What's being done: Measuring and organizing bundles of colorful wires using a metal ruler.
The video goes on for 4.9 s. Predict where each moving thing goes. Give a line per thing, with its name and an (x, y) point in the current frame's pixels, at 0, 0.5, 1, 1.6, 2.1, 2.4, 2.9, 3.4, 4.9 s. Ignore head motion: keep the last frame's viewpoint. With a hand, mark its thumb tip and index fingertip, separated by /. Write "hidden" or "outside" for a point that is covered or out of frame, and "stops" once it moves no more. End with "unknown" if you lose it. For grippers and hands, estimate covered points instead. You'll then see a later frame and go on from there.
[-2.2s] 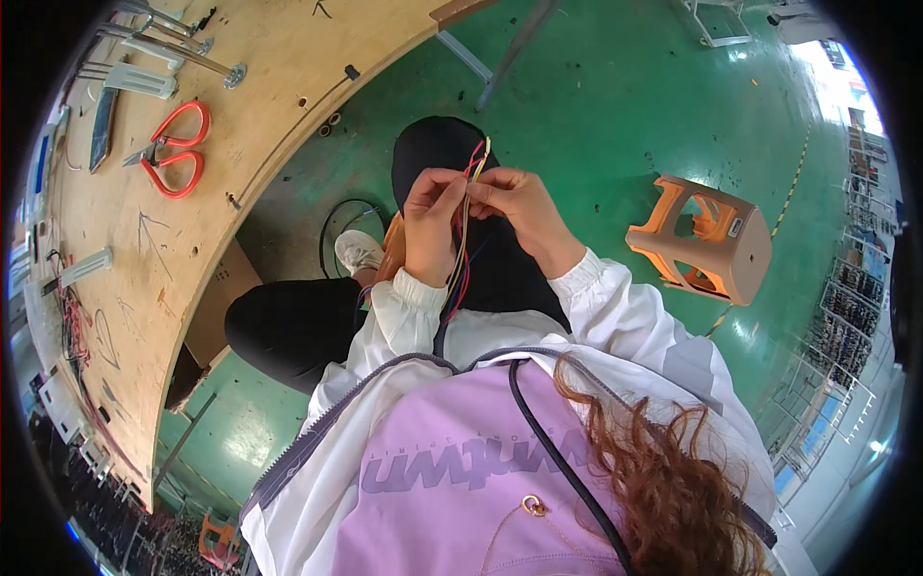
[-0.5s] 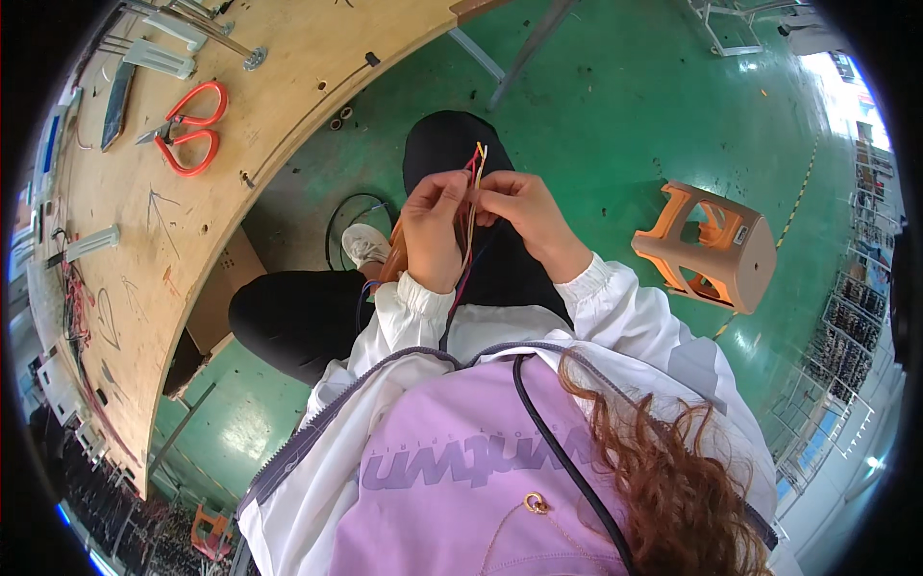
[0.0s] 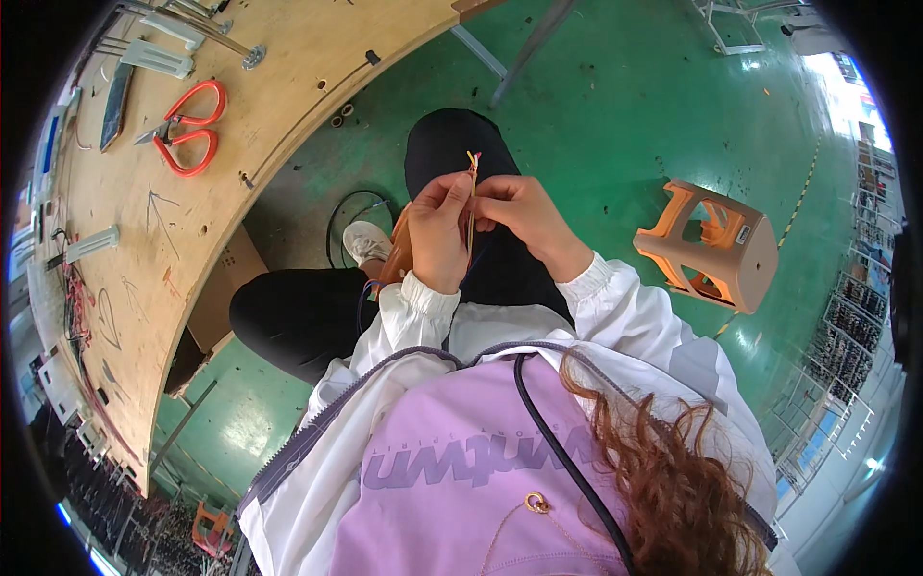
bundle of colorful wires: (470, 213) (473, 190) (475, 187) (456, 240) (465, 251) (505, 240) (491, 217) (489, 213) (458, 242)
left hand: (456, 176)/(470, 178) (464, 178)/(475, 183) (465, 177)/(473, 185) (325, 276)/(327, 269) (373, 270)/(379, 270) (473, 227)/(488, 245) (477, 237)/(485, 249) (483, 215)/(500, 228) (447, 260)/(469, 283)
right hand: (473, 201)/(469, 206) (472, 204)/(469, 212) (468, 209)/(466, 216) (493, 173)/(483, 183) (512, 182)/(499, 186) (530, 205)/(518, 211) (511, 183)/(498, 191) (494, 207)/(480, 206) (461, 240)/(450, 241)

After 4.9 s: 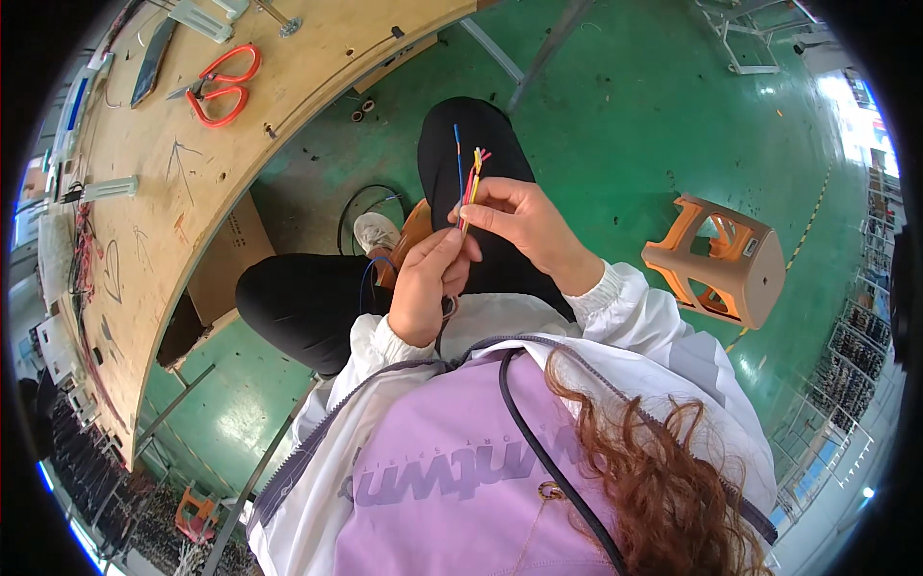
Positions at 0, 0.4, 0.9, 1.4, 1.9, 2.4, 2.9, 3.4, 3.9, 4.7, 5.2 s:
bundle of colorful wires: (466, 213) (467, 214) (471, 219) (473, 219) (474, 221) (478, 209) (443, 239) (451, 246) (477, 235) (492, 236) (517, 241)
left hand: (453, 231)/(474, 255) (452, 233)/(471, 258) (454, 240)/(485, 255) (456, 242)/(487, 251) (458, 241)/(489, 255) (464, 226)/(481, 249) (397, 292)/(386, 313) (423, 310)/(412, 309) (435, 301)/(426, 294) (449, 309)/(435, 285) (453, 305)/(479, 330)
right hand: (468, 210)/(458, 212) (482, 182)/(453, 192) (486, 183)/(458, 195) (487, 182)/(458, 192) (489, 182)/(471, 205) (504, 162)/(486, 190) (492, 104)/(499, 136) (495, 72)/(502, 105) (518, 92)/(519, 111) (533, 67)/(532, 93) unknown

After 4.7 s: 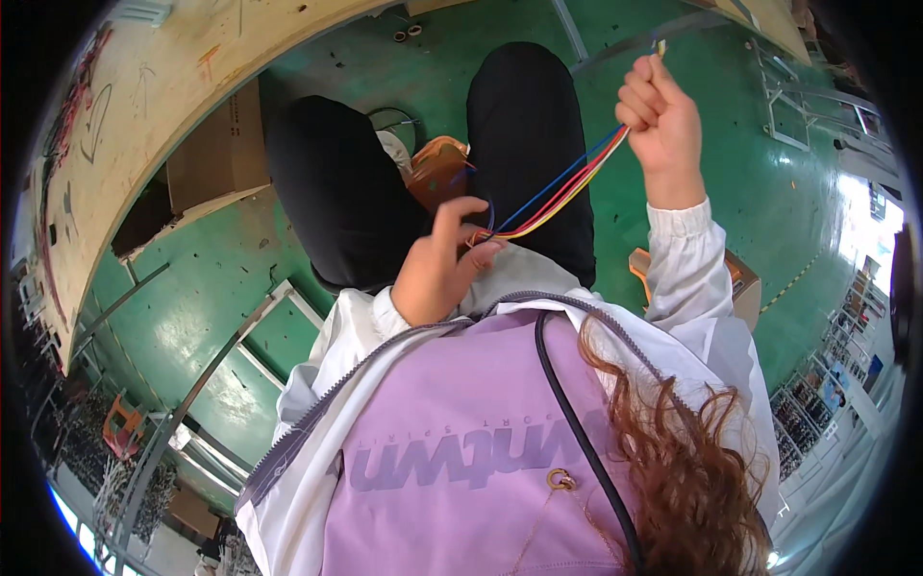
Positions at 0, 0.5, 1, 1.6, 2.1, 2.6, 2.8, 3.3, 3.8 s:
bundle of colorful wires: (565, 187) (594, 200) (603, 197) (599, 195) (601, 207) (592, 193) (595, 200) (598, 209) (600, 208)
left hand: (490, 247)/(481, 217) (509, 242)/(523, 277) (497, 226)/(513, 220) (497, 244)/(516, 260) (496, 249)/(523, 264) (485, 251)/(533, 232) (495, 262)/(533, 246) (503, 263)/(546, 264) (533, 275)/(560, 277)

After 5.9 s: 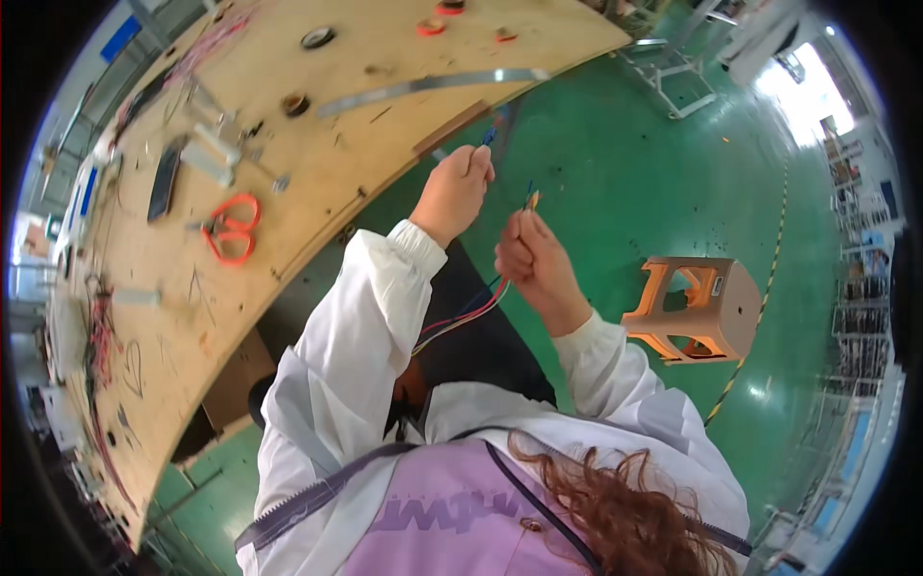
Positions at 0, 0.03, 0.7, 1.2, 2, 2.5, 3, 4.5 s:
bundle of colorful wires: (479, 308) (482, 301) (536, 300) (534, 303) (504, 270) (452, 317) (448, 293) (381, 251)
left hand: (486, 156)/(488, 182) (496, 144)/(498, 171) (627, 18)/(629, 48) (563, 70)/(555, 37) (494, 282)/(487, 292) (417, 364)/(416, 374) (439, 319)/(447, 306) (350, 262)/(347, 258)
right hand: (534, 211)/(522, 234) (541, 209)/(529, 231) (588, 210)/(574, 233) (583, 193)/(575, 213) (545, 187)/(534, 215) (510, 212)/(508, 233) (474, 192)/(469, 221) (208, 61)/(212, 50)

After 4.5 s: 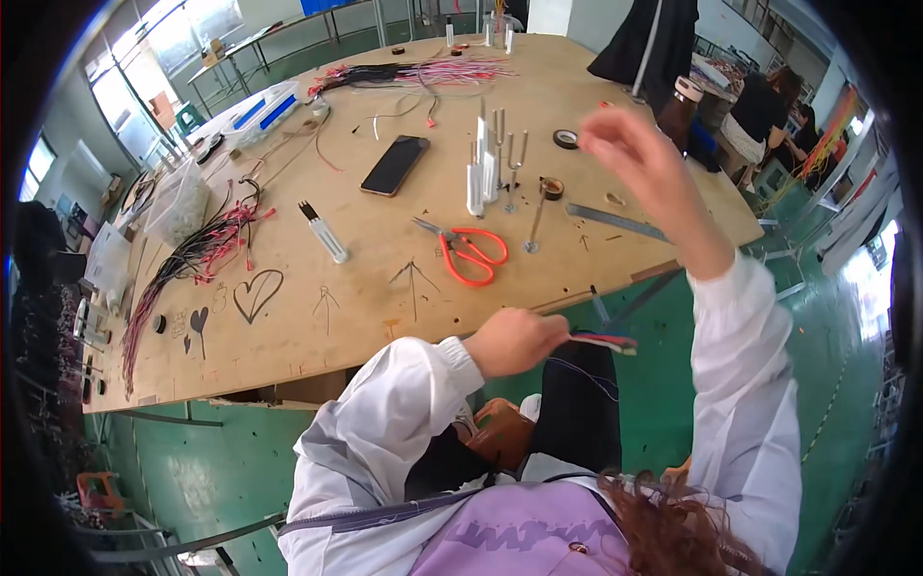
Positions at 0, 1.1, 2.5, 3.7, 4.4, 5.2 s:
bundle of colorful wires: (584, 338) (589, 320) (537, 314) (549, 363) (565, 373) (574, 381)
black-sleeved red and white wire: hidden hidden (553, 325) (582, 366) (580, 367) hidden
left hand: (557, 336)/(553, 332) (569, 320)/(575, 317) (535, 279)/(548, 287) (542, 380)/(545, 392) unknown
right hand: (591, 146)/(583, 134) (384, 72)/(386, 72) (655, 407)/(647, 389) (577, 371)/(569, 376) (579, 369)/(574, 378) (599, 349)/(580, 361)

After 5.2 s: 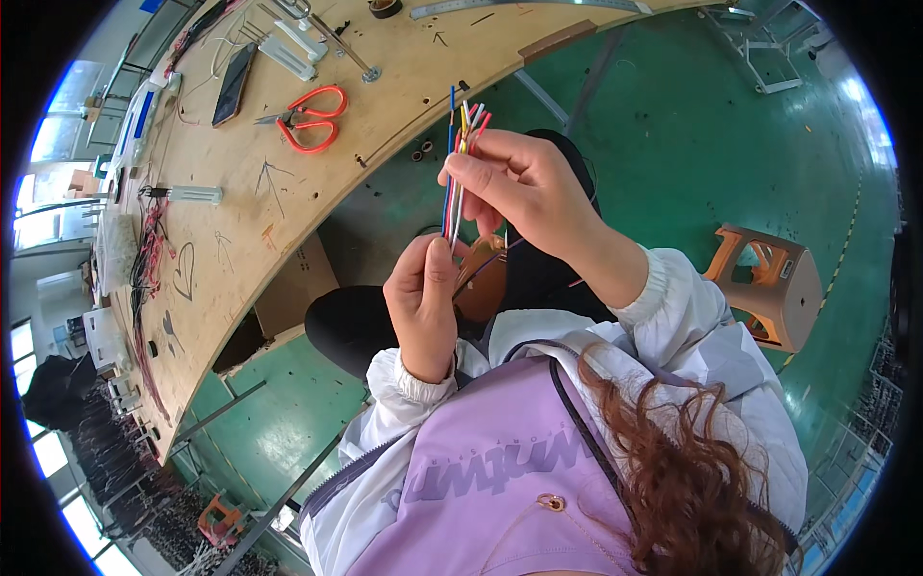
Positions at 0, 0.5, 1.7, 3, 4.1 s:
bundle of colorful wires: (453, 213) (451, 216) (382, 170) (536, 231) (526, 287)
metal ruler: (519, 1) (519, 1) outside (487, 165) (518, 269)
left hand: (434, 242)/(460, 252) (438, 247)/(462, 255) (371, 200)/(394, 219) (524, 232)/(515, 259) (495, 271)/(511, 304)
right hand: (456, 162)/(449, 184) (460, 151)/(442, 188) outside (552, 182)/(559, 169) (547, 294)/(536, 297)

